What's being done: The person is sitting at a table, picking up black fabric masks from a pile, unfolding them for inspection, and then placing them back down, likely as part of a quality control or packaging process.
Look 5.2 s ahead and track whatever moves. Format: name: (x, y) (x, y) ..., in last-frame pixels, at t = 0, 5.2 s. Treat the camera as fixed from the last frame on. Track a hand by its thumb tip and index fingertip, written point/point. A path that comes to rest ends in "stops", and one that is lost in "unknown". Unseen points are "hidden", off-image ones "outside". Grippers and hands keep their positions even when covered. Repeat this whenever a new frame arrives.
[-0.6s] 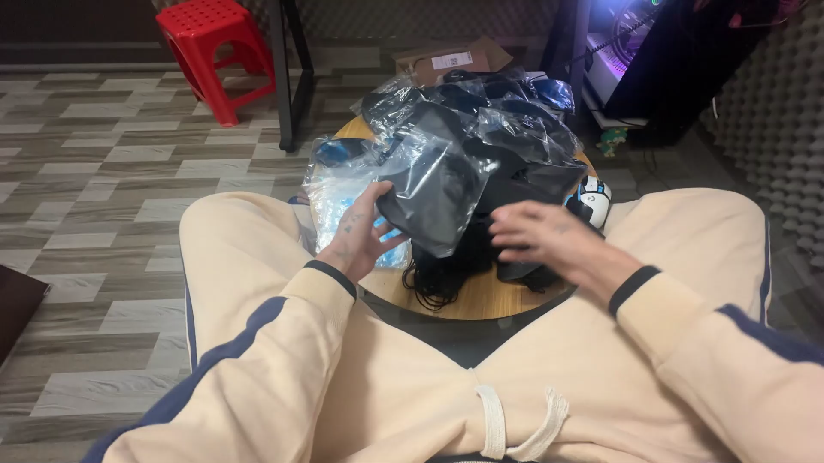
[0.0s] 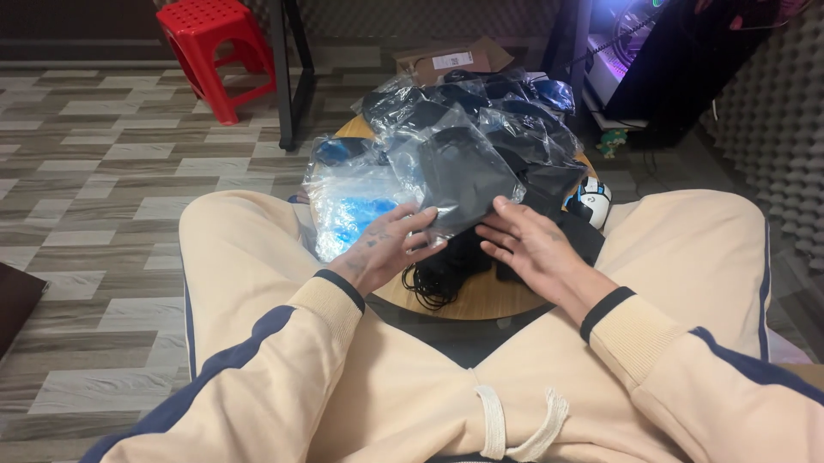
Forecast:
left hand: (439, 206)/(433, 207) (394, 229)/(377, 263)
right hand: (496, 198)/(497, 206) (759, 176)/(768, 174)

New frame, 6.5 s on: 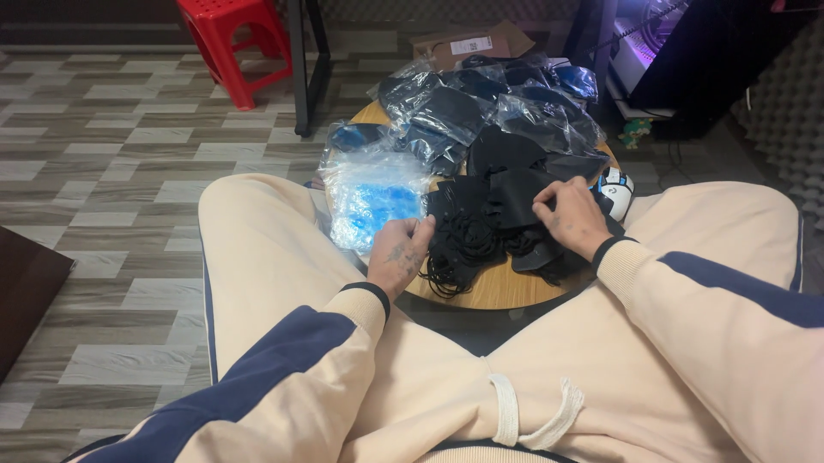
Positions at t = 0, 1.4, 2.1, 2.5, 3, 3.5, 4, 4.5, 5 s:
black fabric mask: (520, 197) (458, 252) (453, 243) (453, 245) (432, 236) hidden hidden hidden hidden
black fabric mask: hidden (537, 197) (537, 197) (528, 198) (536, 196) (458, 242) (463, 242) (461, 230) (465, 241)
left hand: (430, 220)/(419, 252) (449, 247)/(442, 241) (447, 231)/(434, 225) (448, 232)/(434, 228) (420, 222)/(406, 223) (447, 206)/(441, 223) (446, 204)/(436, 225) (416, 187)/(438, 181) (470, 208)/(460, 225)
right hand: (538, 205)/(537, 203) (526, 240)/(521, 236) (524, 231)/(524, 221) (530, 217)/(529, 217) (571, 184)/(564, 174) (490, 233)/(487, 224) (494, 233)/(497, 223) (489, 221)/(478, 235) (483, 221)/(474, 228)

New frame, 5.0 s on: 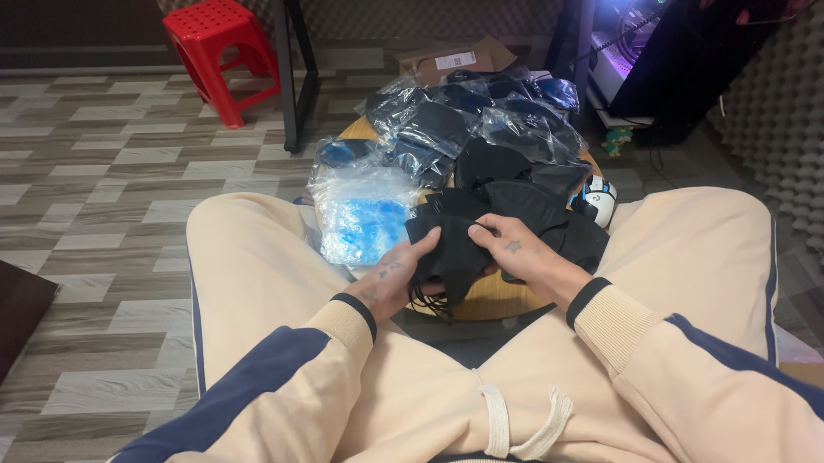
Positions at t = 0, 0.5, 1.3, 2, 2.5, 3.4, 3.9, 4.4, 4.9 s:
black fabric mask: (451, 250) (426, 252) (430, 255) (421, 250) hidden hidden hidden hidden hidden
black fabric mask: (528, 202) (528, 202) (523, 210) (529, 198) (444, 247) (447, 242) (449, 236) (450, 245) (423, 251)
left hand: (453, 217)/(446, 234) (410, 229)/(405, 244) (413, 233)/(406, 247) (400, 233)/(396, 241) (436, 219)/(429, 231) (393, 198)/(422, 194) (401, 195)/(428, 198) (449, 213)/(449, 225) (412, 228)/(402, 242)
right hand: (468, 229)/(460, 237) (520, 235)/(521, 228) (555, 211)/(558, 197) (576, 183)/(574, 179) (478, 233)/(483, 229) (476, 227)/(465, 240) (472, 223)/(462, 232) (466, 223)/(461, 229) (505, 229)/(507, 225)

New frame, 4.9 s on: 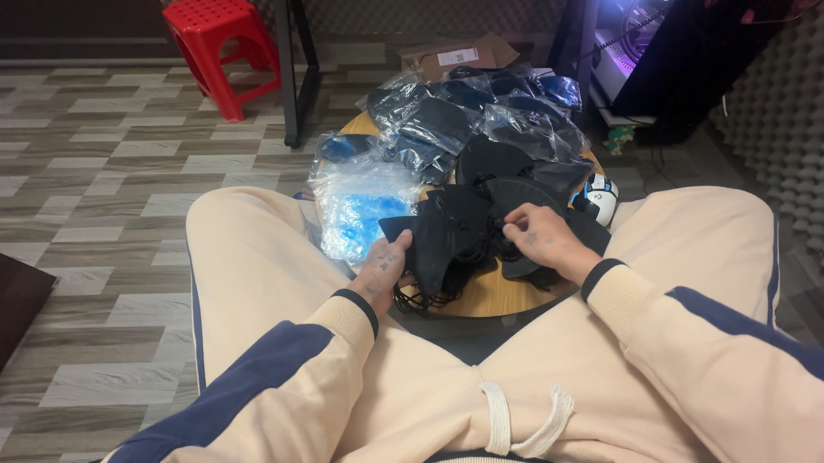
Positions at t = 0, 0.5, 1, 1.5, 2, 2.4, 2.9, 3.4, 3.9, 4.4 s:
black fabric mask: (527, 195) (527, 195) (515, 205) (521, 181) (445, 242) (449, 239) (448, 246) (448, 242) (429, 245) (433, 246)
left hand: (413, 224)/(403, 238) (413, 221)/(405, 231) (415, 222)/(407, 231) (411, 220)/(403, 229) (459, 266)/(443, 230) (408, 194)/(428, 221) (412, 201)/(427, 222) (399, 191)/(439, 196) (412, 222)/(410, 238) (418, 225)/(415, 239)
right hand: (506, 225)/(508, 221) (518, 230)/(523, 221) (534, 215)/(532, 208) (559, 168)/(551, 159) (475, 231)/(473, 220) (481, 232)/(483, 228) (474, 231)/(468, 239) (468, 224)/(456, 236) (490, 226)/(489, 225) (531, 231)/(532, 223)

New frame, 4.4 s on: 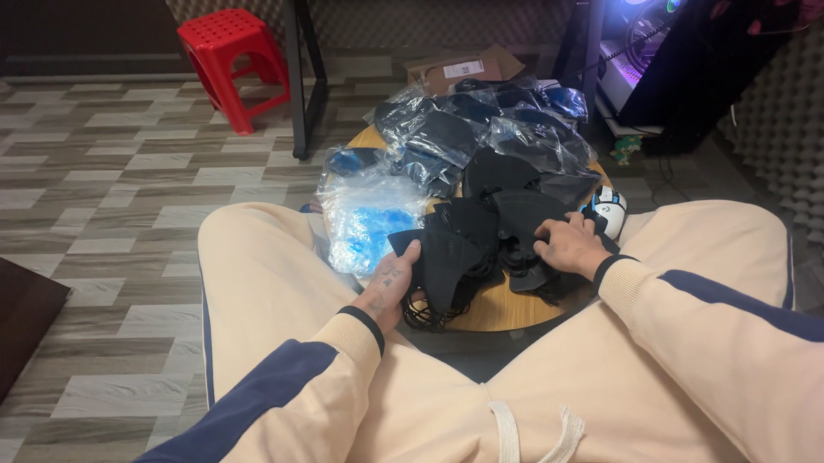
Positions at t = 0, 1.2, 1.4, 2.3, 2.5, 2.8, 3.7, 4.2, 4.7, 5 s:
black fabric mask: (533, 212) (538, 216) (540, 206) (455, 251) (454, 252) (453, 253) (454, 251) (424, 253) (430, 255) (432, 254)
left hand: (423, 237)/(421, 251) (425, 236)/(419, 252) (415, 236)/(411, 252) (441, 218)/(439, 237) (419, 202)/(433, 233) (431, 218)/(442, 239) (450, 225)/(450, 242) (405, 233)/(403, 249) (409, 236)/(407, 249) (413, 235)/(410, 250)
right hand: (537, 243)/(538, 234) (576, 203)/(575, 203) (582, 190)/(580, 186) (490, 241)/(490, 240) (487, 241)/(492, 237) (477, 240)/(471, 245) (469, 233)/(464, 245) (514, 245)/(514, 242) (531, 240)/(530, 231) (532, 240)/(531, 232)

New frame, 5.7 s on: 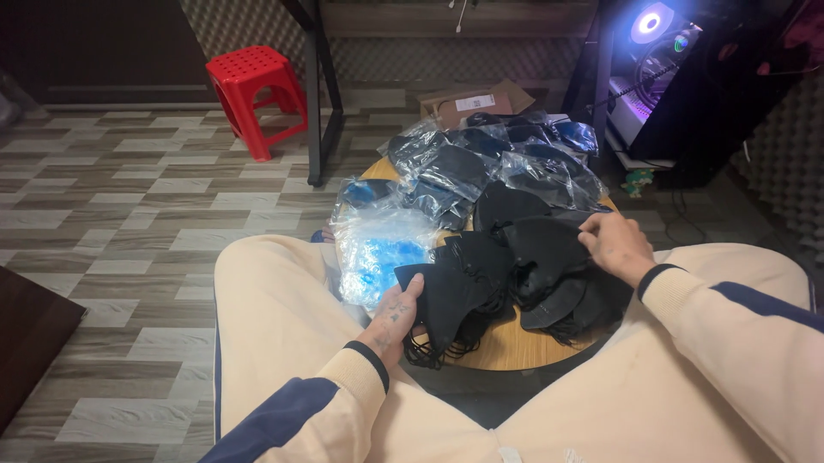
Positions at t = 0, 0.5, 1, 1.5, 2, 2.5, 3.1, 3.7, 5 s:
black fabric mask: (442, 295) (441, 297) (431, 275) hidden hidden hidden hidden hidden hidden
black fabric mask: (547, 247) (571, 246) (508, 321) (468, 299) (472, 312) (467, 315) (444, 305) (452, 307) hidden
black fabric mask: hidden hidden hidden (546, 246) (546, 246) (546, 246) (546, 246) (548, 251) (464, 304)
left hand: (425, 269)/(418, 281) (425, 272)/(420, 284) (419, 263)/(418, 273) (451, 261)/(451, 268) (449, 254)/(443, 274) (426, 243)/(460, 242) (422, 273)/(419, 284) (434, 271)/(425, 280) (454, 268)/(457, 278)
right hand: (584, 235)/(580, 230) (612, 232)/(609, 226) (526, 275)/(511, 283) (508, 275)/(511, 272) (495, 276)/(498, 274) (488, 270)/(479, 289) (512, 278)/(513, 275) (550, 278)/(556, 266) (497, 282)/(499, 277)

